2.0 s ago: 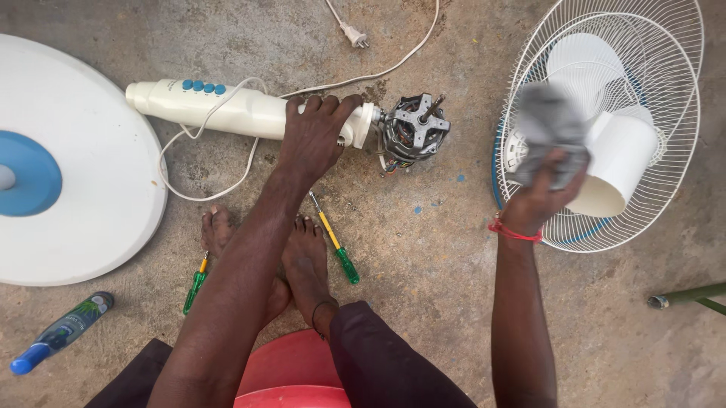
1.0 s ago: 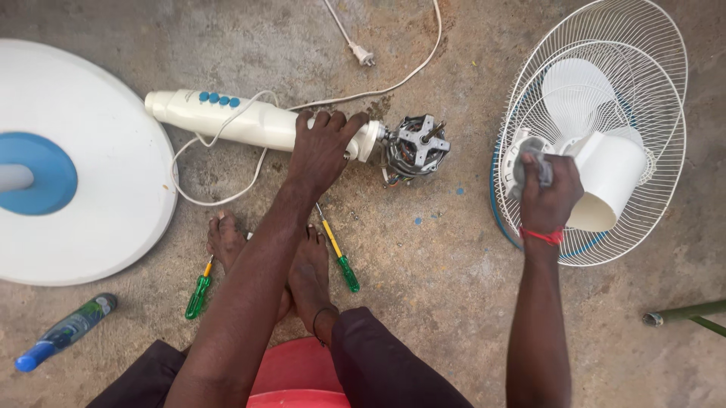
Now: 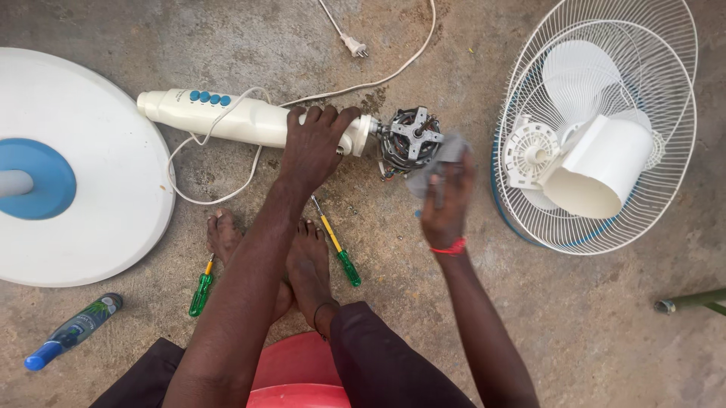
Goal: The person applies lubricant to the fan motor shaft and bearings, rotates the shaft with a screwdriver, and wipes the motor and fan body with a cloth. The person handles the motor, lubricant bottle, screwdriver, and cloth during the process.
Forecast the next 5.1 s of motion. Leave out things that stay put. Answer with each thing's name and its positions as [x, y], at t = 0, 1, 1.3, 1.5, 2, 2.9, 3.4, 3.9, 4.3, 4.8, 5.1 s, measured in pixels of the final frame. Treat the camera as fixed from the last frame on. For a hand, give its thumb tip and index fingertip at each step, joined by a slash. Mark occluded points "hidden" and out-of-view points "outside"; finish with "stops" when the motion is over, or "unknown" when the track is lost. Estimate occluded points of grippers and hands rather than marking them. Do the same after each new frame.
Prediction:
grey cloth: [440, 165] [457, 198] [461, 207] [464, 213] [460, 179] [364, 185] [386, 178] [394, 214] [368, 184] [363, 187] [371, 217]
white fan body with motor and cord: [289, 126] [297, 138] [318, 190] [314, 196] [305, 204] [304, 211] stops
left hand: [337, 152]/[354, 111] [347, 152]/[358, 115] [379, 192]/[362, 146] [369, 205]/[360, 168] [363, 210]/[359, 176] [335, 228]/[335, 194] [335, 226]/[342, 193] stops
right hand: [437, 179]/[446, 151] [396, 178]/[430, 139] [434, 161]/[452, 153] [435, 168]/[440, 179] [456, 159]/[461, 165] [376, 206]/[383, 184] [378, 205]/[393, 176] [391, 221]/[391, 205] [380, 212]/[362, 176] [380, 200]/[359, 171] [389, 236]/[380, 212]

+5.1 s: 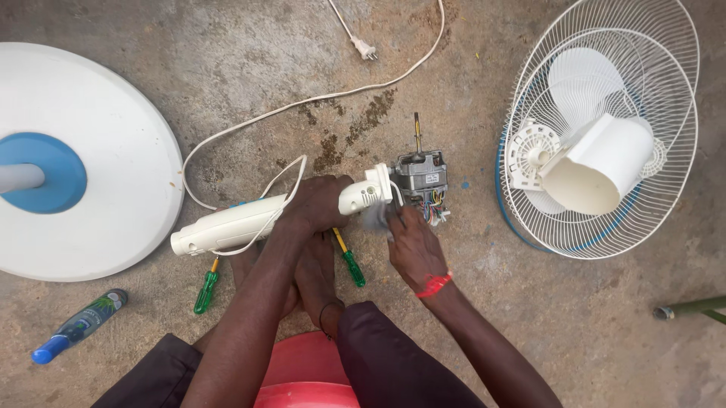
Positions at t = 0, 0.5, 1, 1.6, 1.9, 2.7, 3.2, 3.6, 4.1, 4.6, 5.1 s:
grey cloth: [379, 216] [363, 188] [391, 212] [424, 177] [393, 170] [396, 177] [402, 193] [412, 210] [336, 197] stops
left hand: [344, 221]/[350, 194] [345, 222]/[350, 191] [375, 205]/[373, 175] [365, 203]/[361, 175] [361, 216]/[356, 177] [361, 214]/[356, 175] [359, 215]/[356, 177] [364, 211]/[362, 174] [327, 185]/[332, 169] [323, 190]/[326, 177] [322, 191]/[326, 177]
right hand: [395, 237]/[388, 212] [372, 207]/[364, 175] [397, 205]/[397, 188] [444, 199]/[434, 165] [401, 201]/[395, 169] [392, 199]/[393, 170] [392, 197]/[393, 186] [410, 210]/[410, 197] [393, 191]/[397, 180] [373, 202]/[393, 193] [380, 199]/[391, 194]

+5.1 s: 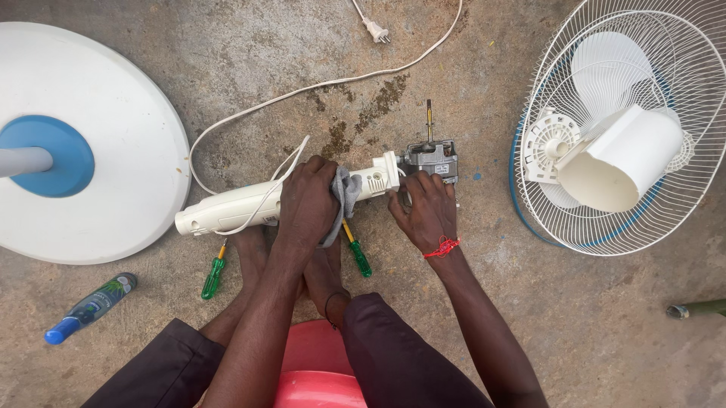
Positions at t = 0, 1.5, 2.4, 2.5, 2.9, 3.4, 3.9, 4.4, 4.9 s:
grey cloth: [344, 197] [351, 187] [355, 202] [353, 205] [352, 188] [324, 238] [347, 224] [334, 244] [299, 237]
white fan body with motor and cord: [316, 195] [310, 193] [317, 199] [317, 200] [317, 202] [319, 199] [320, 200] [308, 211] [317, 195]
left hand: [330, 186]/[335, 172] [344, 178]/[337, 157] [293, 228]/[289, 186] [293, 231]/[291, 187] [293, 234]/[293, 187] [299, 227]/[295, 184] [303, 228]/[298, 187] [341, 259]/[344, 206] [302, 234]/[316, 228]
right hand: [390, 194]/[401, 189] [378, 208]/[391, 176] [371, 226]/[364, 204] [373, 224]/[365, 205] [370, 218]/[359, 188] [354, 223]/[360, 190] [376, 225]/[364, 193] [330, 248]/[335, 220] [412, 217]/[471, 164]

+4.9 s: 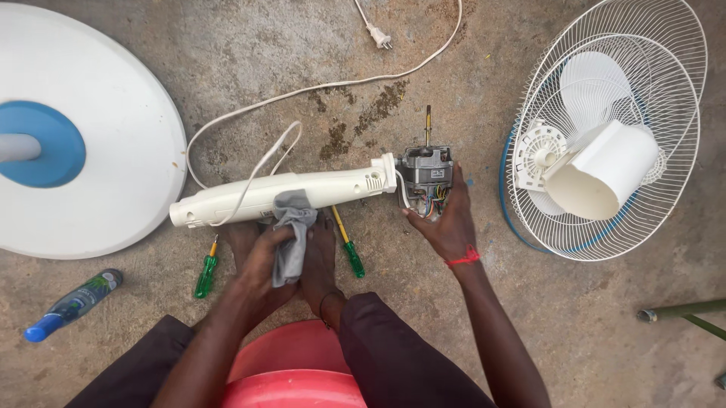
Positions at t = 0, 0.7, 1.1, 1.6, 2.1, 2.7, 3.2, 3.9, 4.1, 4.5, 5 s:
grey cloth: [292, 232] [260, 191] [287, 164] [304, 177] [278, 196] [254, 201] [289, 174] [335, 183] [348, 174] [300, 180] [354, 193]
white fan body with motor and cord: [311, 190] [310, 156] [346, 134] [384, 164] [376, 178] [371, 171] [369, 174] [370, 174] [372, 172] stops
left hand: [295, 229]/[309, 225] [264, 188]/[255, 189] [290, 161]/[293, 148] [308, 172]/[295, 142] [276, 183]/[262, 165] [244, 201]/[226, 174] [301, 195]/[285, 157] [336, 197]/[338, 164] [346, 199]/[335, 165] [316, 190]/[334, 164] [365, 184]/[347, 162]
right hand: [404, 213]/[461, 162] [409, 197]/[453, 164] [439, 203]/[482, 176] [471, 217]/[512, 190] [454, 227]/[504, 189] [361, 207]/[376, 145] [364, 197]/[369, 154] [363, 199]/[365, 160] [363, 198]/[366, 158] stops

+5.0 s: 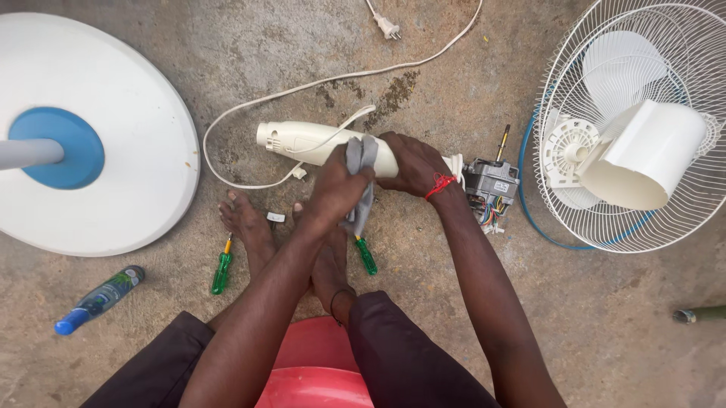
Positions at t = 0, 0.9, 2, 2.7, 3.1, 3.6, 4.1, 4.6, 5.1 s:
grey cloth: [362, 179] [389, 192] [335, 133] [377, 171] [327, 151] [271, 122] [287, 135] [290, 167] [321, 246]
left hand: [372, 169]/[355, 148] [408, 191]/[415, 157] [336, 164]/[320, 124] [389, 185]/[367, 146] [329, 174]/[315, 149] [281, 145]/[271, 110] [302, 122]/[281, 123] [268, 151]/[281, 149] [323, 202]/[335, 209]
right hand: [376, 184]/[377, 141] [423, 175]/[419, 153] [424, 183]/[422, 155] [424, 183]/[422, 157] [423, 183]/[420, 156] [425, 182]/[422, 155] [424, 186]/[422, 158] [418, 186]/[418, 152] [381, 218]/[372, 183]

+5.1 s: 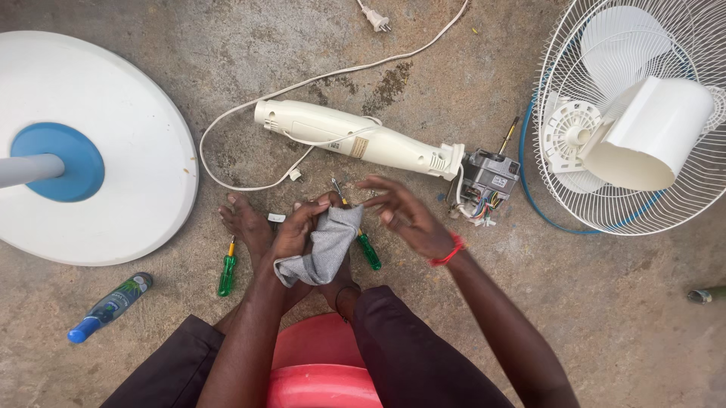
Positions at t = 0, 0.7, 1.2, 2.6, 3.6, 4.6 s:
grey cloth: [323, 246] [312, 268] [307, 274] [251, 231] [179, 137] [197, 136]
left hand: [325, 202]/[336, 208] [347, 248]/[348, 235] [351, 250]/[347, 246] [325, 213]/[322, 203] [274, 104]/[268, 101] [275, 102]/[272, 99]
right hand: [383, 217]/[374, 181] [353, 247]/[358, 234] [358, 259]/[352, 250] [412, 171]/[415, 130] [423, 171]/[419, 127] [421, 171]/[418, 129]

